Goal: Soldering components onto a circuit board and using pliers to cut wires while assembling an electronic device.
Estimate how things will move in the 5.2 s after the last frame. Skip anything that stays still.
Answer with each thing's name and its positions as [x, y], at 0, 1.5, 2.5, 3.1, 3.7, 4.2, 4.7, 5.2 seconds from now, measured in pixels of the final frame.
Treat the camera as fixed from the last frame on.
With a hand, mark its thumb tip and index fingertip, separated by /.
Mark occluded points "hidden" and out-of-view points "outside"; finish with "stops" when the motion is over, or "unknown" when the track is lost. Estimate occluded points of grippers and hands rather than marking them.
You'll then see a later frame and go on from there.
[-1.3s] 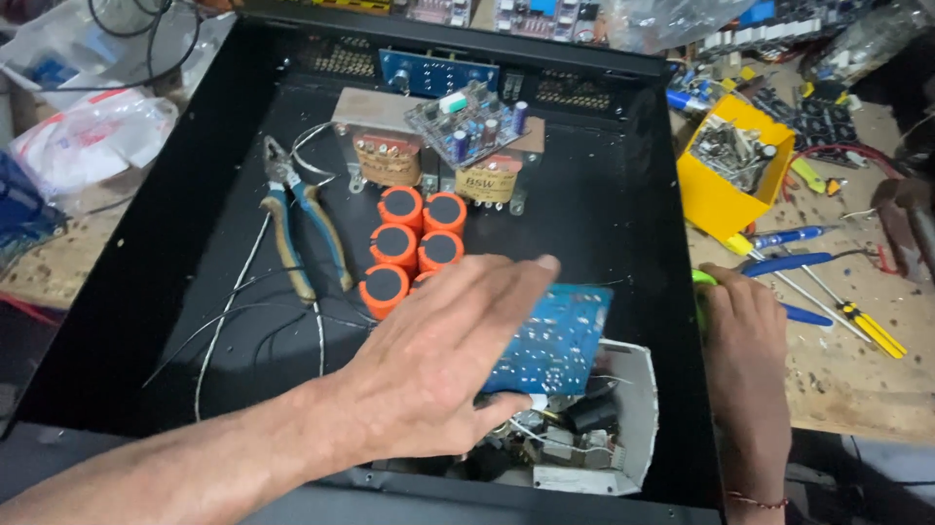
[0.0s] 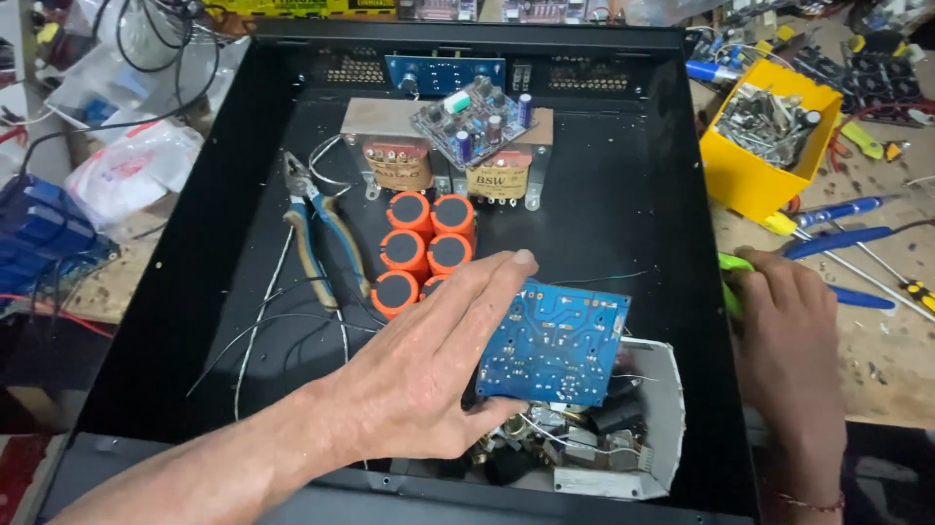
blue circuit board with purple capacitors: [552, 344] [452, 206] [687, 315] [680, 340] [795, 323] [813, 312] [764, 299] [773, 305]
left hand: [524, 413]/[528, 265] [376, 232]/[462, 181] [605, 258]/[731, 333] [586, 242]/[691, 367] [743, 363]/[687, 238] [819, 389]/[769, 198] [789, 343]/[718, 208] [796, 348]/[716, 207]
right hand: [728, 318]/[730, 271] [725, 316]/[732, 274] [862, 353]/[880, 296] [767, 382]/[806, 363] [895, 448]/[923, 447] outside outside [887, 517]/[929, 491]

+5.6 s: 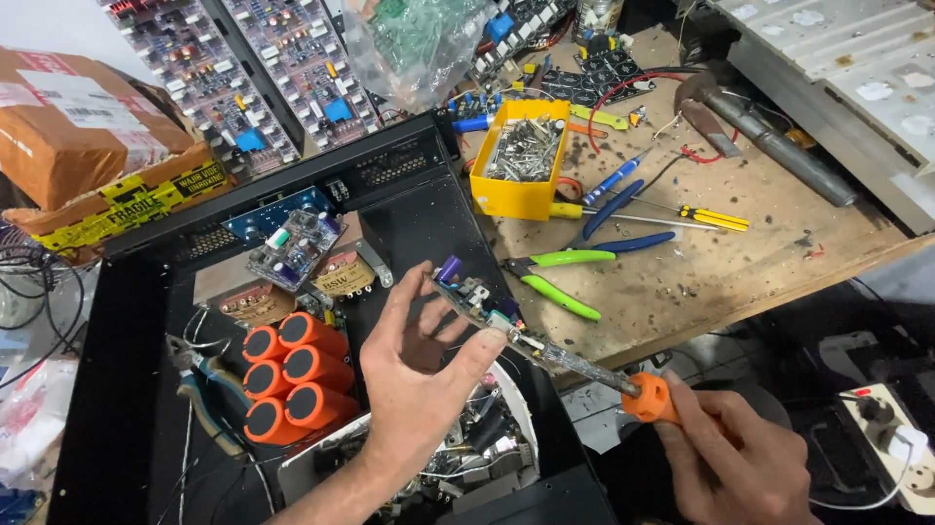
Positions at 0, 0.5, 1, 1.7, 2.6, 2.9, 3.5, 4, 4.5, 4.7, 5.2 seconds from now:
orange-handled soldering iron: [650, 398] [650, 405] [652, 410] [640, 433] [655, 395] [644, 397] [647, 380] [808, 317] [667, 389] [654, 383] [697, 400]
left hand: [494, 338]/[428, 264] [493, 336]/[428, 269] [493, 343]/[428, 267] [496, 350]/[421, 278] [495, 354]/[435, 274] [493, 353]/[434, 274] [496, 353]/[434, 273] [500, 351]/[439, 265] [496, 354]/[436, 271] [496, 353]/[439, 271] [481, 343]/[447, 272]
right hand: [659, 411]/[670, 376] [653, 412]/[668, 391] [662, 436]/[668, 393] [649, 465]/[645, 409] [665, 401]/[669, 373] [660, 413]/[662, 376] [661, 388]/[666, 353] [794, 328]/[798, 377] [674, 402]/[684, 373] [665, 395]/[676, 364] [702, 410]/[711, 388]

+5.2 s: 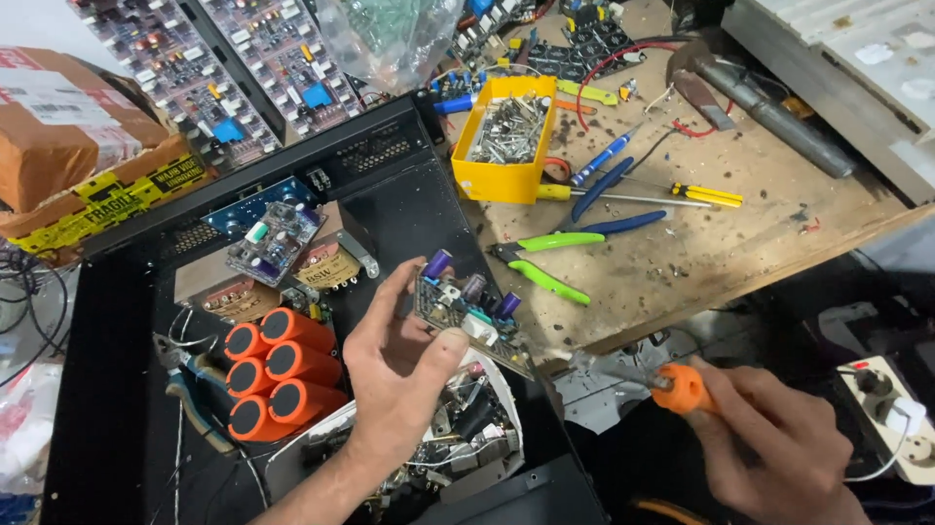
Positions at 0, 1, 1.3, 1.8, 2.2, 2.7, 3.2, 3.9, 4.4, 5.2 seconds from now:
orange-handled soldering iron: [679, 389] [672, 392] [667, 393] [667, 405] [665, 424] [675, 373] [772, 301] [652, 378] [645, 372] [630, 375]
left hand: [460, 334]/[425, 261] [473, 335]/[417, 264] [473, 336]/[416, 264] [491, 351]/[403, 268] [522, 368]/[410, 278] [494, 341]/[400, 268] [493, 351]/[409, 261] [474, 334]/[400, 265] [470, 328]/[406, 266] [466, 327]/[397, 264]
right hand: [692, 393]/[701, 371] [679, 397]/[690, 368] [676, 404]/[687, 372] [681, 423]/[689, 382] [684, 459]/[686, 405] [686, 384]/[699, 360] [768, 318]/[771, 298] [663, 391]/[669, 356] [656, 383]/[665, 355] [642, 396]/[647, 365]

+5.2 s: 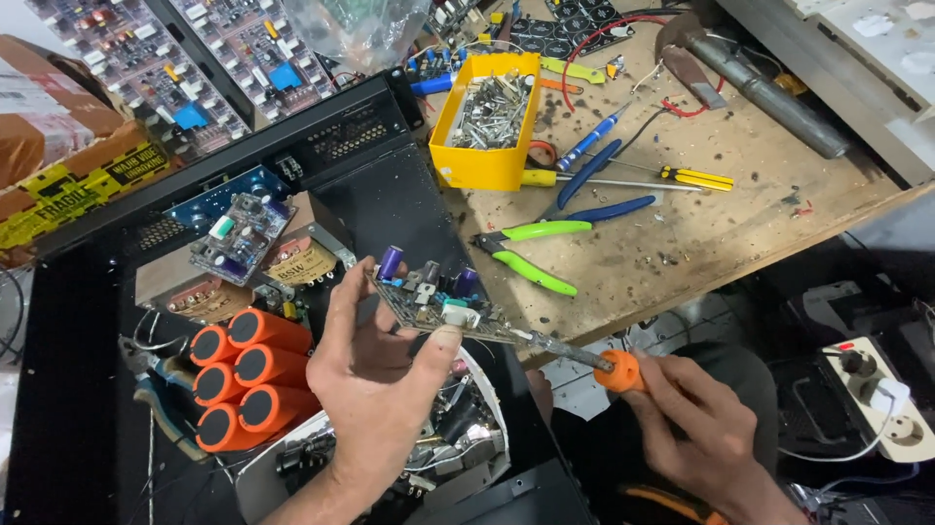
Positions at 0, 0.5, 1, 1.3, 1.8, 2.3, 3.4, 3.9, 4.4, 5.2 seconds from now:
blue circuit board with purple capacitors: [440, 303] [440, 302] [442, 302] [442, 302] [444, 306] [445, 302] [452, 316] [466, 318] stops
orange-handled soldering iron: [619, 370] [668, 332] [628, 381] [623, 374] [623, 387] [623, 362] [614, 351] [626, 362] [616, 369] [612, 361]
left hand: [444, 329]/[369, 262] [448, 328]/[370, 260] [446, 331]/[369, 262] [445, 329]/[370, 260] [443, 333]/[370, 261] [467, 347]/[370, 254] [470, 346]/[393, 266] [492, 337]/[412, 263] stops
right hand: [631, 391]/[637, 360] [669, 356]/[674, 348] [641, 397]/[648, 371] [636, 395]/[644, 363] [636, 407]/[645, 377] [640, 372]/[649, 354] [627, 358]/[640, 331] [637, 377]/[650, 350] [628, 401]/[643, 358] [623, 386]/[638, 352]

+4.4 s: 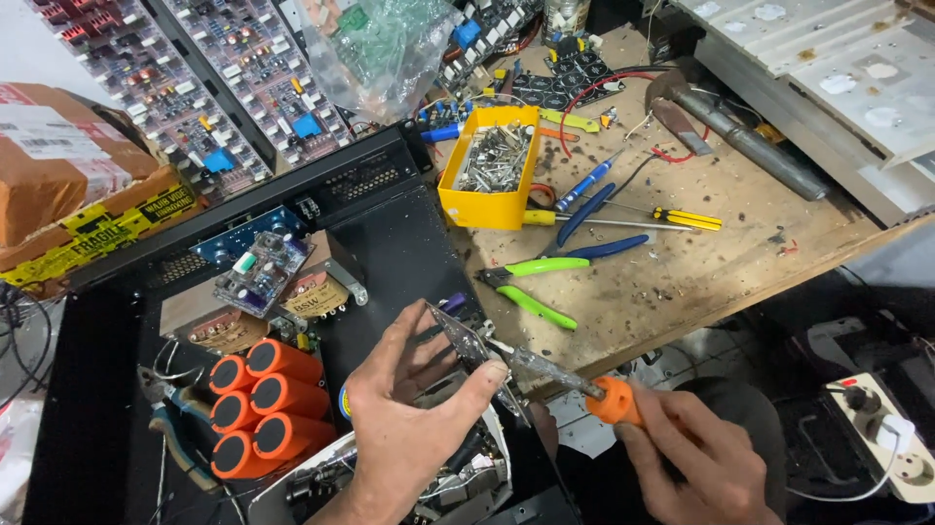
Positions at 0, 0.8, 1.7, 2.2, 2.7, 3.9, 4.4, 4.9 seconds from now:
blue circuit board with purple capacitors: [473, 349] [471, 347] [467, 347] [470, 347] [473, 346] [474, 348] [474, 352] [435, 338]
orange-handled soldering iron: [612, 400] [608, 392] [598, 390] [643, 348] [608, 400] [604, 396] [773, 309] [655, 336]
left hand: [496, 371]/[421, 299] [493, 369]/[421, 300] [492, 368]/[417, 298] [495, 368]/[420, 298] [496, 369]/[422, 298] [493, 370]/[422, 296] [497, 372]/[422, 297] [480, 409]/[367, 294]
right hand: [625, 432]/[637, 389] [619, 416]/[631, 383] [611, 424]/[623, 384] [640, 375]/[650, 348] [616, 429]/[630, 391] [616, 426]/[630, 385] [730, 326]/[733, 365] [638, 372]/[639, 381]

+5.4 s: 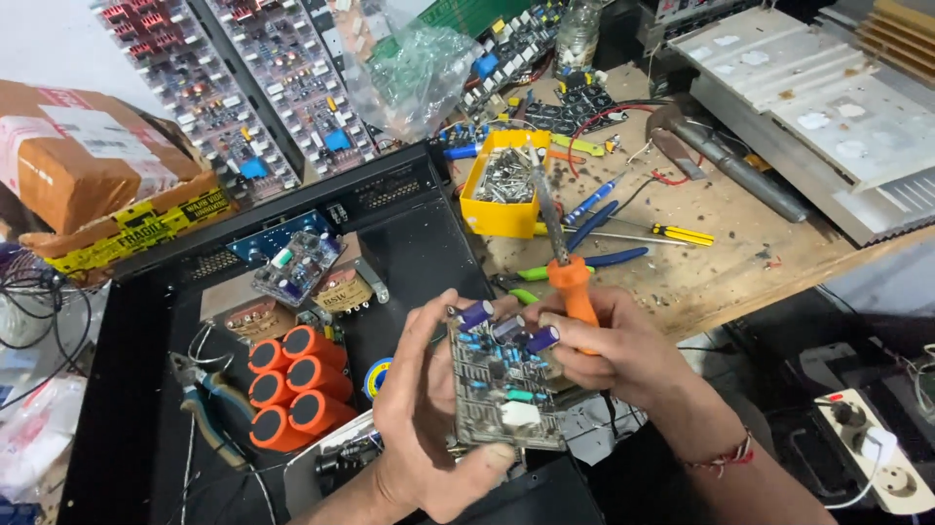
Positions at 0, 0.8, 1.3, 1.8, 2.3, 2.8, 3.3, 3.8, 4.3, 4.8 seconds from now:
blue circuit board with purple capacitors: [503, 379] [522, 339] [381, 460] [282, 457] [317, 359] [317, 336] [301, 343] [292, 327] [292, 347] [313, 347]
orange-handled soldering iron: [570, 277] [665, 257] [457, 280] [526, 240] [599, 263] [587, 278] [578, 269] [594, 272] [479, 299] [386, 329]
left hand: [494, 441]/[447, 297] [480, 430]/[468, 286] outside/[367, 363] [355, 498]/[218, 414] [367, 399]/[257, 327] [356, 362]/[266, 311] [347, 364]/[251, 320] [324, 350]/[285, 290] [262, 309]/[335, 334] [279, 313]/[342, 344]
right hand: [548, 323]/[530, 323] [588, 331]/[575, 287] [430, 381]/[399, 341] [489, 299]/[479, 270] [585, 279]/[600, 263] [568, 281]/[580, 266] [564, 284]/[579, 275] [580, 288]/[606, 303] [425, 351]/[429, 339] [345, 387]/[354, 342]

